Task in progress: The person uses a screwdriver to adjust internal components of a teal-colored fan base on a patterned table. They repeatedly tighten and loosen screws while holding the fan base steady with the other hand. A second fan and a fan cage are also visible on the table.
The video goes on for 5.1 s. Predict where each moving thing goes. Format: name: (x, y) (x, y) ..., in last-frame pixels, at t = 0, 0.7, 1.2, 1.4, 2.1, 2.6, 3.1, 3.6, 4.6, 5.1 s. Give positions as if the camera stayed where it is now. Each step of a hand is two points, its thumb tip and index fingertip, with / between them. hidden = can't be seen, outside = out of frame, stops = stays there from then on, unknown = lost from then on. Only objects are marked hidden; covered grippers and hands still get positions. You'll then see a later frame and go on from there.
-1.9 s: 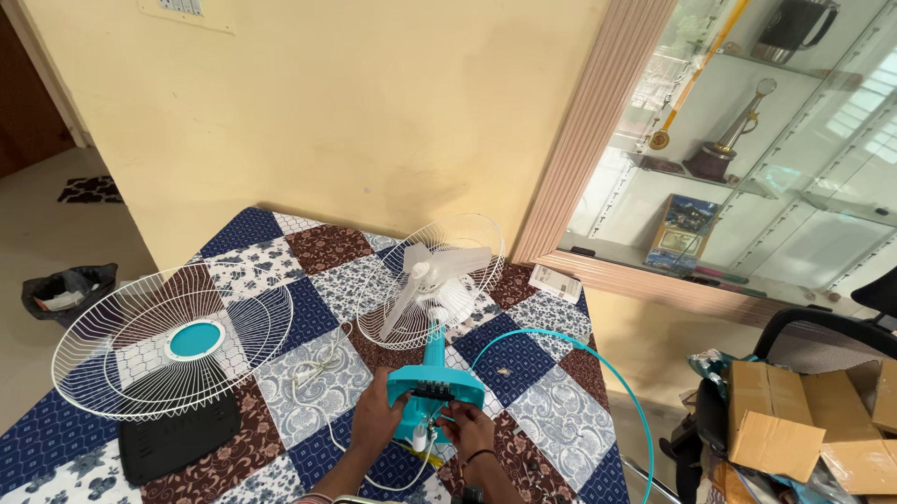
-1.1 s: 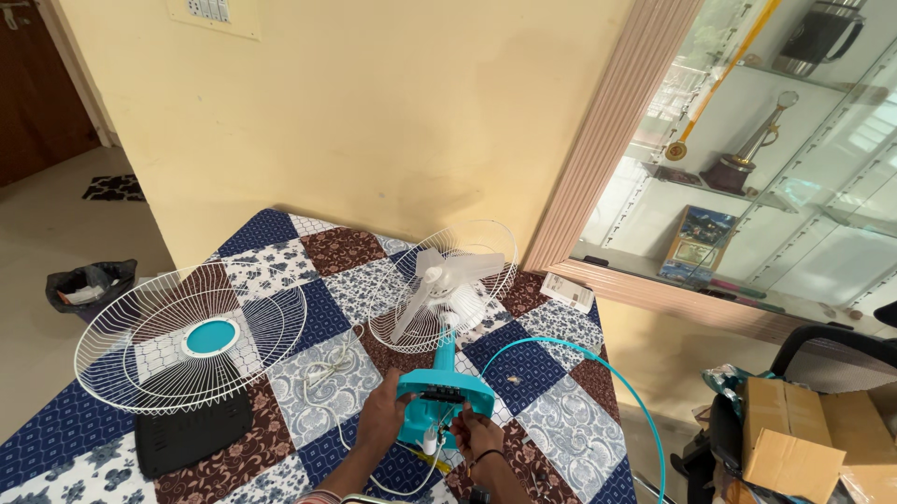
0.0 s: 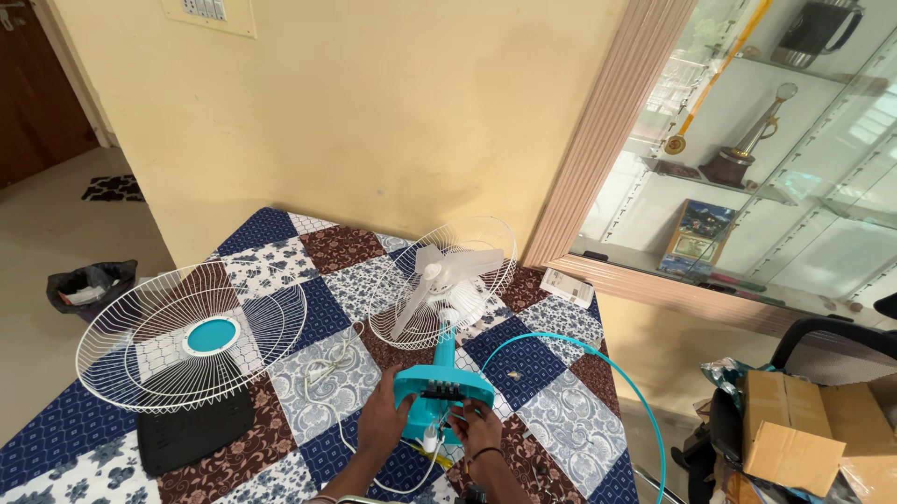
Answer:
left hand: (414, 395)/(399, 367) (422, 396)/(415, 349) (416, 386)/(415, 353) (418, 387)/(415, 349) (418, 386)/(415, 351) (417, 413)/(390, 377) outside/(513, 500) outside/(510, 495) (506, 482)/(511, 479) (482, 421)/(481, 409)
right hand: (469, 402)/(464, 400) (465, 404)/(462, 398) (461, 415)/(456, 412) (475, 423)/(471, 421) (460, 413)/(460, 395) (489, 439)/(485, 431) outside outside outside (518, 459)/(519, 459)

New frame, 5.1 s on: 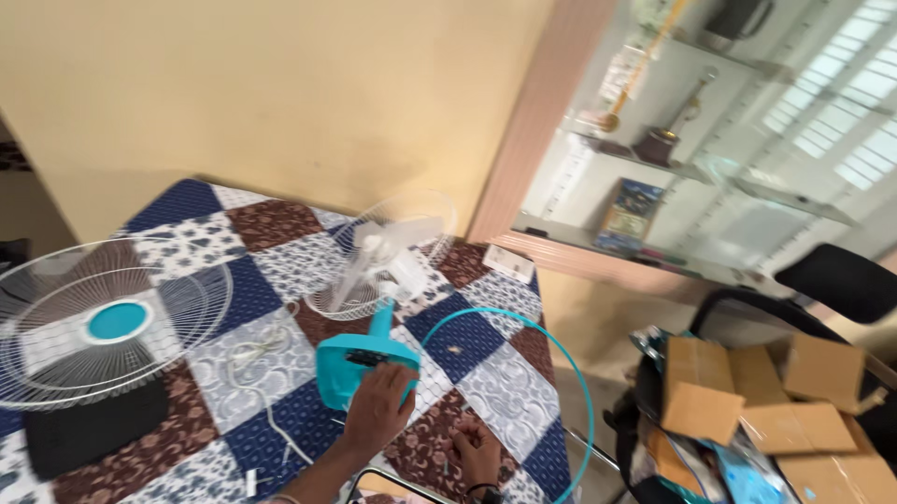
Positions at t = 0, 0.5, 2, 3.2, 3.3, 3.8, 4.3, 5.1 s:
left hand: (412, 392)/(411, 380) (378, 380)/(370, 369) (383, 365)/(372, 364) (373, 368)/(370, 364) (373, 366)/(370, 362) (379, 375)/(371, 363) (373, 363)/(367, 364) (374, 364)/(368, 366)
right hand: (453, 427)/(454, 427) (417, 397)/(416, 397) (404, 376)/(400, 371) stops

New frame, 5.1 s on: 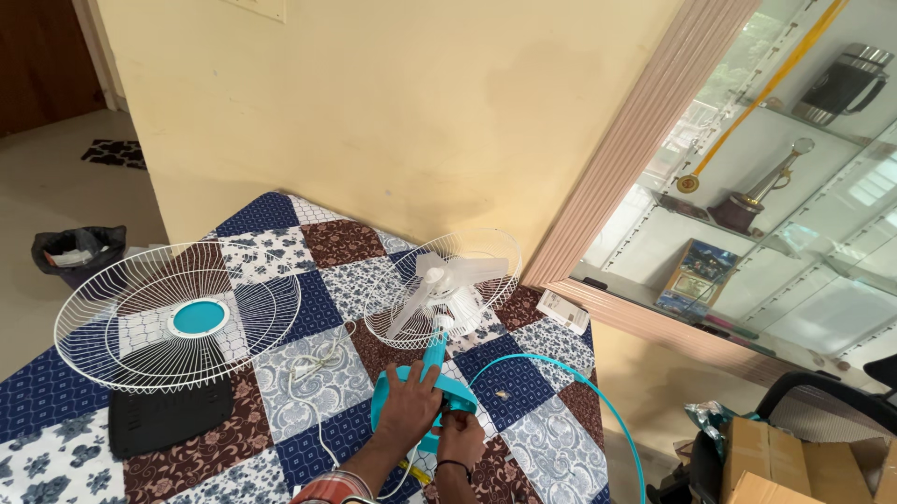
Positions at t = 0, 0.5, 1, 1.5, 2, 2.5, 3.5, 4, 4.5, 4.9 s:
left hand: (429, 403)/(422, 404) (428, 403)/(424, 404) (425, 404)/(423, 402) (427, 402)/(424, 401) (425, 403)/(421, 399) (425, 403)/(421, 401) (438, 410)/(428, 390) (476, 474)/(479, 456) outside outside
right hand: (448, 414)/(447, 416) (450, 410)/(443, 410) (447, 417)/(448, 423) (446, 413)/(438, 414) (447, 410)/(438, 416) (448, 419)/(445, 417) (470, 442)/(465, 439) outside outside outside

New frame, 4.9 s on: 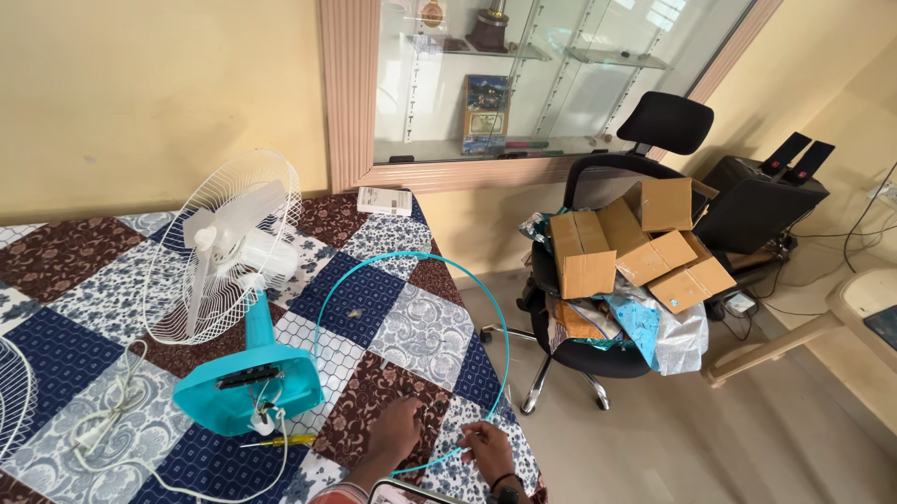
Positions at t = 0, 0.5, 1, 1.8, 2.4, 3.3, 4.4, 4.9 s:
left hand: (416, 420)/(416, 405) (425, 407)/(424, 403) (429, 392)/(426, 397) (368, 368)/(381, 384) (325, 398)/(328, 413) (190, 409)/(183, 403) (218, 382)/(224, 379) (216, 383)/(223, 381)
right hand: (468, 432)/(463, 429) (467, 426)/(464, 425) (475, 408)/(471, 407) (418, 374)/(414, 369) (342, 401)/(334, 395) (328, 411)/(326, 410) (289, 371)/(289, 370) (290, 373)/(289, 373)

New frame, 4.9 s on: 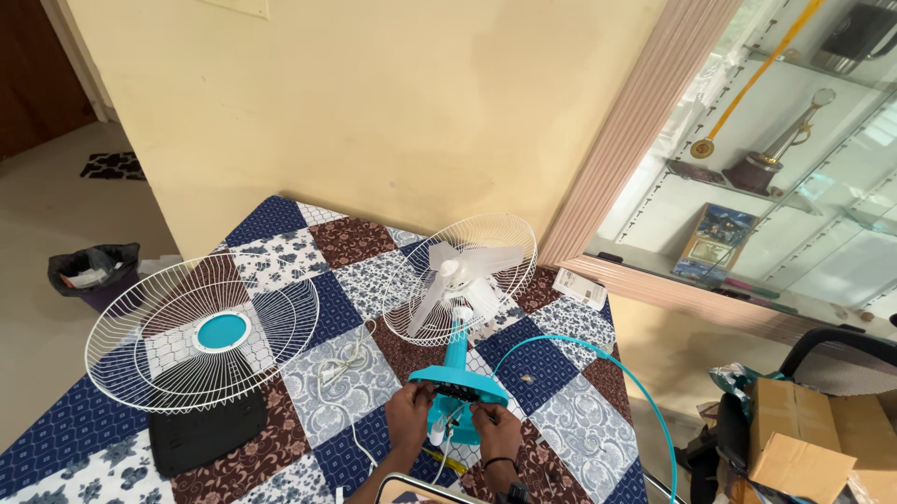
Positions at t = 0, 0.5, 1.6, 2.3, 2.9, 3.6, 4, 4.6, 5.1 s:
left hand: (427, 387)/(430, 388) (426, 391)/(430, 388) (417, 391)/(424, 392) (418, 389)/(416, 390) (437, 403)/(452, 361) (438, 392)/(439, 368) stops
right hand: (476, 409)/(474, 408) (476, 409)/(475, 407) (469, 406)/(471, 408) (471, 407)/(471, 405) (470, 405)/(469, 404) (477, 415)/(475, 416) (436, 408)/(434, 407) (425, 398)/(426, 395) (422, 397)/(423, 394)

